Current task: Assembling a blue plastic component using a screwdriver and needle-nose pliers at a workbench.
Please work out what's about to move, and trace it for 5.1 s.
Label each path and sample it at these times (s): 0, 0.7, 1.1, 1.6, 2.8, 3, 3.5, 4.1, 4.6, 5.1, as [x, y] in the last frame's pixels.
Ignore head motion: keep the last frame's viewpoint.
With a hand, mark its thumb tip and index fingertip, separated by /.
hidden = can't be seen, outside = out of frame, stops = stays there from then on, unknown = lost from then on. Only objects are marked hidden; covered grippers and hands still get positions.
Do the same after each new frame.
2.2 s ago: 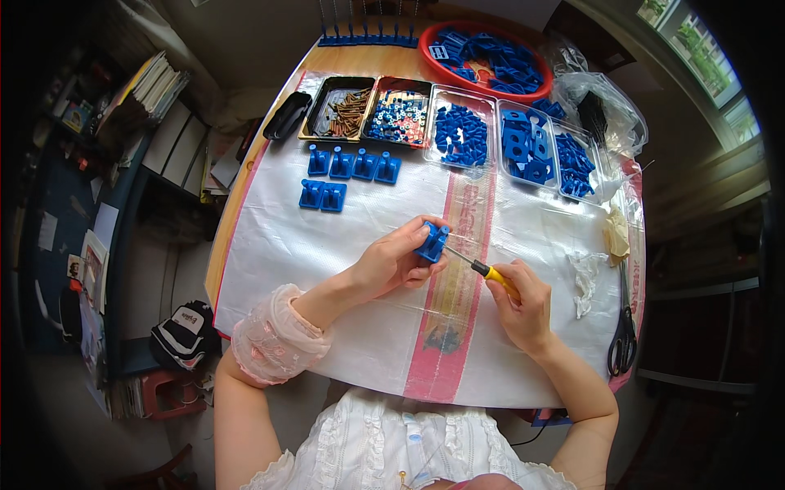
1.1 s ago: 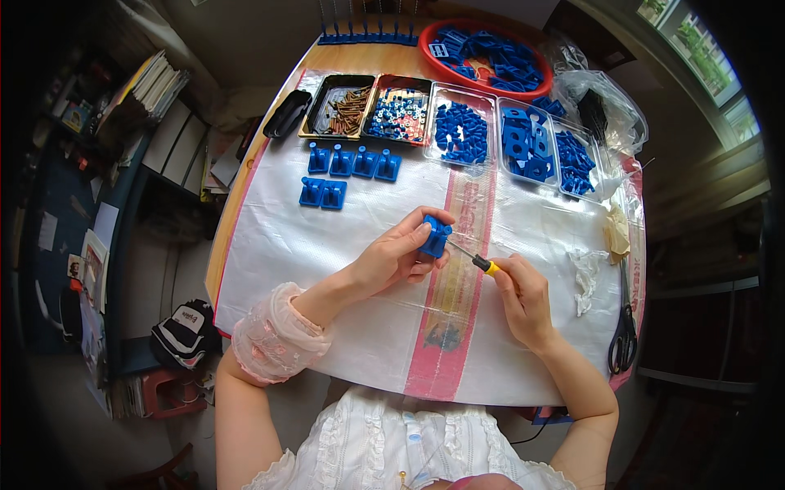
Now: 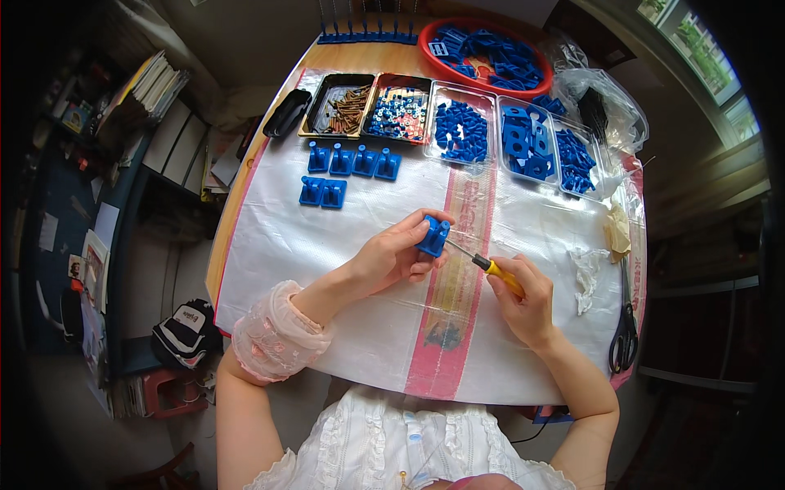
left hand: [427, 219]/[452, 225] [425, 218]/[453, 227] [424, 215]/[450, 223] [427, 217]/[452, 221] [425, 216]/[450, 224] [424, 223]/[448, 226] [431, 229]/[450, 232] [427, 221]/[446, 233] [420, 213]/[449, 232] [419, 211]/[444, 242]
right hand: [492, 278]/[495, 261] [492, 278]/[498, 258] [496, 273]/[497, 264] [497, 272]/[502, 264] [498, 272]/[500, 268] [504, 267]/[505, 266] [501, 266]/[502, 265] [499, 267]/[500, 266] [497, 268]/[498, 265] [487, 278]/[494, 267]

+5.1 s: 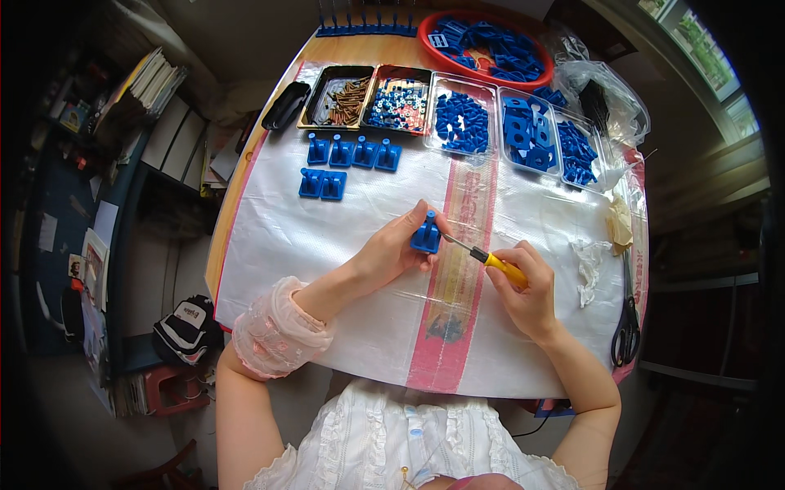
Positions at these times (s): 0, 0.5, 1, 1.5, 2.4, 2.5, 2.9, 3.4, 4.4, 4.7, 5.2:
blue plastic hinged component: [426, 235] [424, 243] [427, 240] [430, 236] [439, 229] stops
left hand: [421, 202]/[446, 233] [427, 211]/[440, 237] [426, 210]/[448, 229] [426, 216]/[455, 206] [433, 218]/[450, 213] [434, 219]/[451, 213] [433, 218]/[450, 214] [433, 218]/[447, 212] [432, 218]/[450, 215] stops
right hand: [490, 270]/[497, 259] [488, 273]/[495, 261] [490, 271]/[496, 259] [493, 266]/[497, 260] [501, 259]/[503, 259] [501, 259]/[504, 259] [499, 262]/[502, 262] [495, 265]/[504, 256] [504, 259]/[509, 254] [500, 263]/[502, 256] [499, 265]/[502, 256]

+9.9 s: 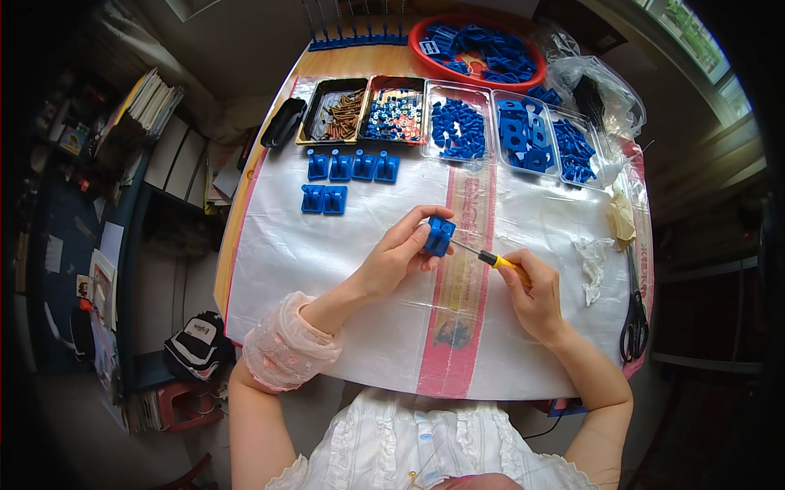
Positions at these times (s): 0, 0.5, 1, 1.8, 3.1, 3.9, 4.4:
right hand: [502, 267]/[507, 266] [500, 265]/[502, 262] [496, 274]/[501, 268] [498, 271]/[506, 262] [496, 271]/[511, 264] [490, 279]/[501, 275] [487, 282]/[502, 276]

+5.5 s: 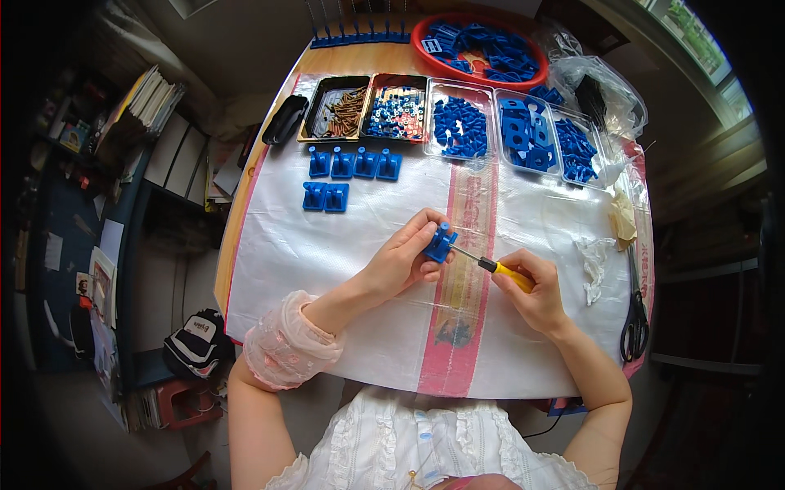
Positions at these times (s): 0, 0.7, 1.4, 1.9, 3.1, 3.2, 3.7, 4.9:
left hand: [431, 221]/[450, 229] [435, 246]/[451, 238] [439, 256]/[455, 245] [441, 254]/[457, 247] [449, 255]/[455, 257] [448, 255]/[454, 257] [447, 255]/[455, 254] [442, 238]/[454, 220]

